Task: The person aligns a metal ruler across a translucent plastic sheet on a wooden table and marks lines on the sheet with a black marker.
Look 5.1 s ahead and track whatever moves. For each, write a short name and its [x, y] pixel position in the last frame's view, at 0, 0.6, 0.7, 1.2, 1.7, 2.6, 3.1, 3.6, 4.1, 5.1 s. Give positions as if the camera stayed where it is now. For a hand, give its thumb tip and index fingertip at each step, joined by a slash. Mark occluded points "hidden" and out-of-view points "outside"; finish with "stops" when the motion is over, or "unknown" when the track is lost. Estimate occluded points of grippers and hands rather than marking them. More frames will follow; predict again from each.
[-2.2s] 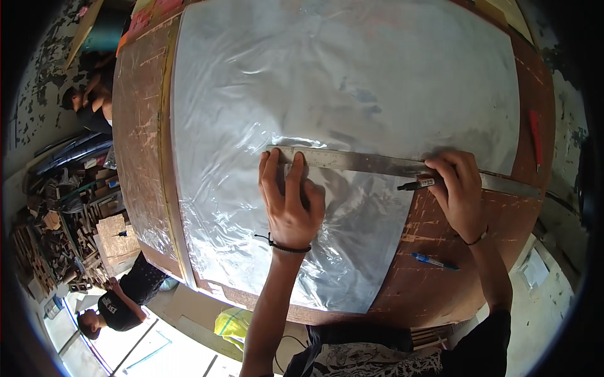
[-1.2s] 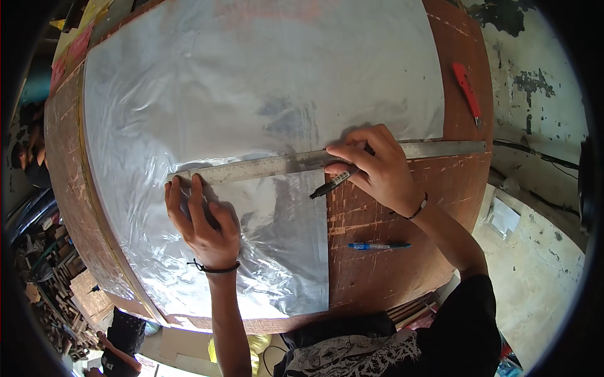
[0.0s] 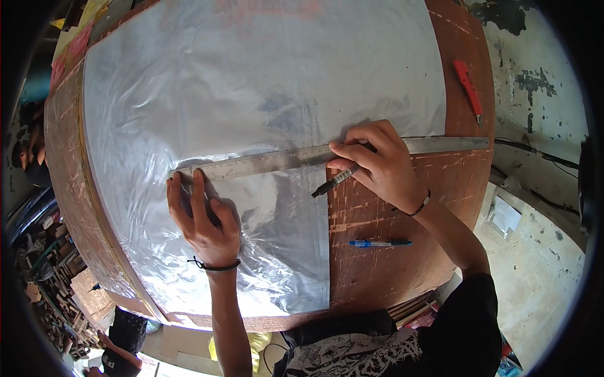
long metal ruler: [327, 154] [327, 153] [332, 150] [326, 152] [329, 151] [326, 154] [323, 154] [326, 150] [341, 160] [328, 176]
black marker pen: [337, 180] [343, 178] [350, 175] [350, 174] [349, 174] [340, 177] [338, 175] [349, 163] [275, 146] [176, 123]
left hand: [209, 199]/[196, 168] [213, 197]/[199, 168] [217, 195]/[202, 166] [216, 197]/[201, 167] [215, 195]/[203, 166] [211, 197]/[198, 167] [211, 199]/[200, 168] [223, 195]/[215, 165] [252, 178]/[220, 152] [246, 178]/[219, 157]
right hand: [332, 165]/[336, 147] [337, 160]/[337, 141] [343, 158]/[341, 141] [339, 159]/[338, 140] [340, 160]/[337, 140] [332, 162]/[337, 146] [330, 162]/[333, 143] [337, 152]/[338, 138] [225, 146]/[230, 151] [155, 146]/[173, 137]

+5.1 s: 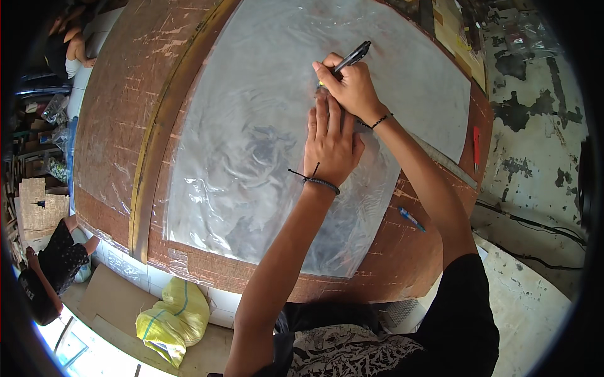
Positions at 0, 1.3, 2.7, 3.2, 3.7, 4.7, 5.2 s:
long metal ruler: [420, 145] [381, 121] [397, 131] [400, 130] [405, 134] [458, 174] [483, 254]
black marker pen: [345, 64] [323, 50] [404, 101] [431, 172] [425, 165] [475, 213] [454, 304]
left hand: [354, 131]/[347, 105] [355, 131]/[349, 100] [356, 130]/[349, 100] [353, 261]/[372, 237] [340, 272]/[352, 253] [339, 266]/[345, 258] [339, 263]/[347, 253]
right hand: [314, 64]/[325, 71] [304, 60]/[318, 66] [390, 92]/[386, 94] [434, 165]/[440, 147] [432, 164]/[438, 148] [471, 217]/[471, 209] [445, 300]/[443, 296]

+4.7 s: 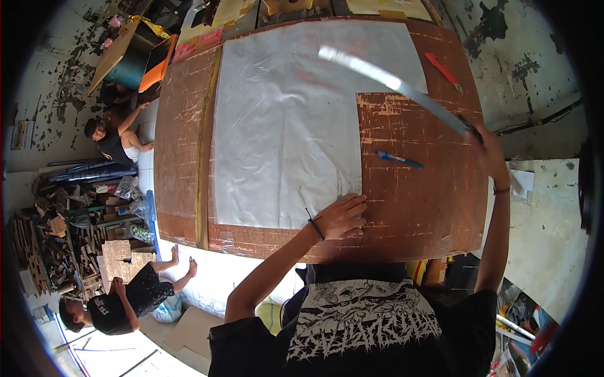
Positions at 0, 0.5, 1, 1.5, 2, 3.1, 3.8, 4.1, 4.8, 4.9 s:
long metal ruler: [425, 101] [509, 167] [433, 133] [397, 114] [410, 132] [415, 184] [326, 208] [278, 204] stops
black marker pen: [469, 126] [504, 241] [470, 213] [442, 157] [438, 208] [415, 263] [320, 265] [283, 231] [278, 221] [277, 222]
left hand: [359, 229]/[360, 219] [360, 227]/[363, 215] [364, 228]/[367, 218] [360, 228]/[367, 218] [371, 223]/[378, 211] [375, 223]/[388, 212] [258, 154]/[260, 139] [267, 119]/[268, 100] [284, 138]/[277, 105] [284, 137]/[277, 104]
right hand: [465, 132]/[465, 125] [490, 239]/[487, 236] [454, 210]/[464, 202] [426, 162]/[435, 151] [424, 208]/[440, 198] [401, 255]/[408, 258] [303, 255]/[326, 249] [271, 230]/[287, 227] [269, 222]/[283, 225] [269, 221]/[283, 224]

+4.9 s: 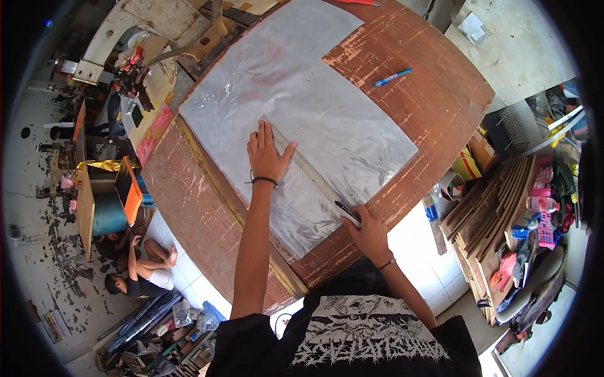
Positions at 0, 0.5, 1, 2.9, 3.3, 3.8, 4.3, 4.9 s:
black marker pen: [348, 212] [362, 222] [364, 225] [393, 230] [395, 233] [390, 231] [389, 228] [386, 223]
right hand: [343, 217]/[354, 210] [356, 230]/[370, 219] [358, 234]/[369, 222] [381, 233]/[395, 230] [383, 234]/[395, 233] [379, 232]/[389, 233] [379, 231]/[386, 232] [380, 226]/[388, 229]

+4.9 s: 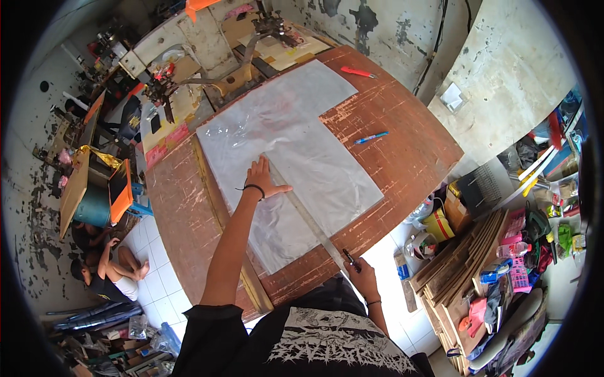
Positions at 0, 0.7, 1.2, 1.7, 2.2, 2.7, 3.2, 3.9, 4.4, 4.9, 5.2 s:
long metal ruler: [315, 227] [322, 220] [348, 155] [331, 129] [317, 122] [311, 123] [314, 127] [325, 122] [325, 126] [324, 128] [322, 113]
black marker pen: [352, 260] [365, 257] [405, 144] [330, 132] [314, 131] [316, 130] [316, 133] [342, 121] [336, 124] [332, 128] [344, 103]
left hand: [290, 188]/[263, 155] [289, 172]/[265, 154] [266, 157]/[271, 153] [284, 169]/[275, 170] [278, 164]/[268, 159] [279, 164]/[270, 160] [277, 168]/[270, 161] [272, 169]/[266, 163] [270, 171]/[264, 166] [271, 168]/[263, 164] [282, 161]/[277, 159]
right hand: [345, 261]/[353, 266] [359, 256]/[364, 257] [400, 148]/[408, 148] [331, 133]/[333, 130] [317, 130]/[305, 127] [317, 129]/[304, 128] [324, 130]/[313, 128] [345, 120]/[332, 115] [341, 126]/[328, 117] [338, 128]/[327, 117] [340, 102]/[336, 96]

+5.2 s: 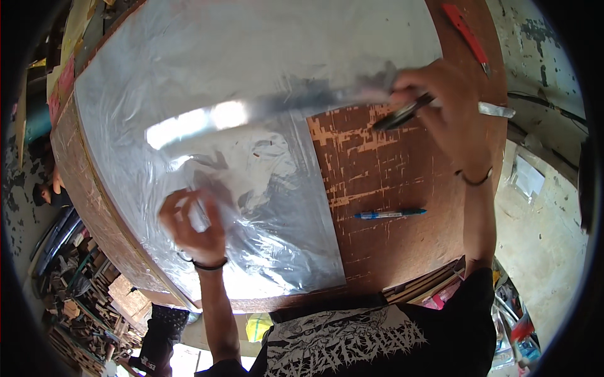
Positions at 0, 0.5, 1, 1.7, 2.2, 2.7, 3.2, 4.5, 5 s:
long metal ruler: [335, 97] [453, 50] [453, 39] [481, 105] [462, 70] [440, 33] [462, 44] [392, 18] [377, 48]
black marker pen: [404, 113] [447, 42] [450, 32] [395, 98] [492, 71] [478, 89] [480, 75] [487, 81] [472, 88]
left hand: [205, 192]/[195, 187] [325, 183]/[320, 173] [326, 175]/[322, 166] [339, 281]/[347, 257] [340, 275]/[343, 263] [341, 273]/[346, 264] [347, 271]/[351, 261] [223, 165]/[173, 163] [222, 169]/[174, 166]
right hand: [399, 97]/[399, 79] [447, 45]/[451, 36] [452, 38]/[458, 30] [401, 96]/[403, 78] [487, 86]/[494, 71] [472, 85]/[481, 74] [480, 80]/[482, 62] [459, 72]/[466, 73] [445, 82]/[449, 78]

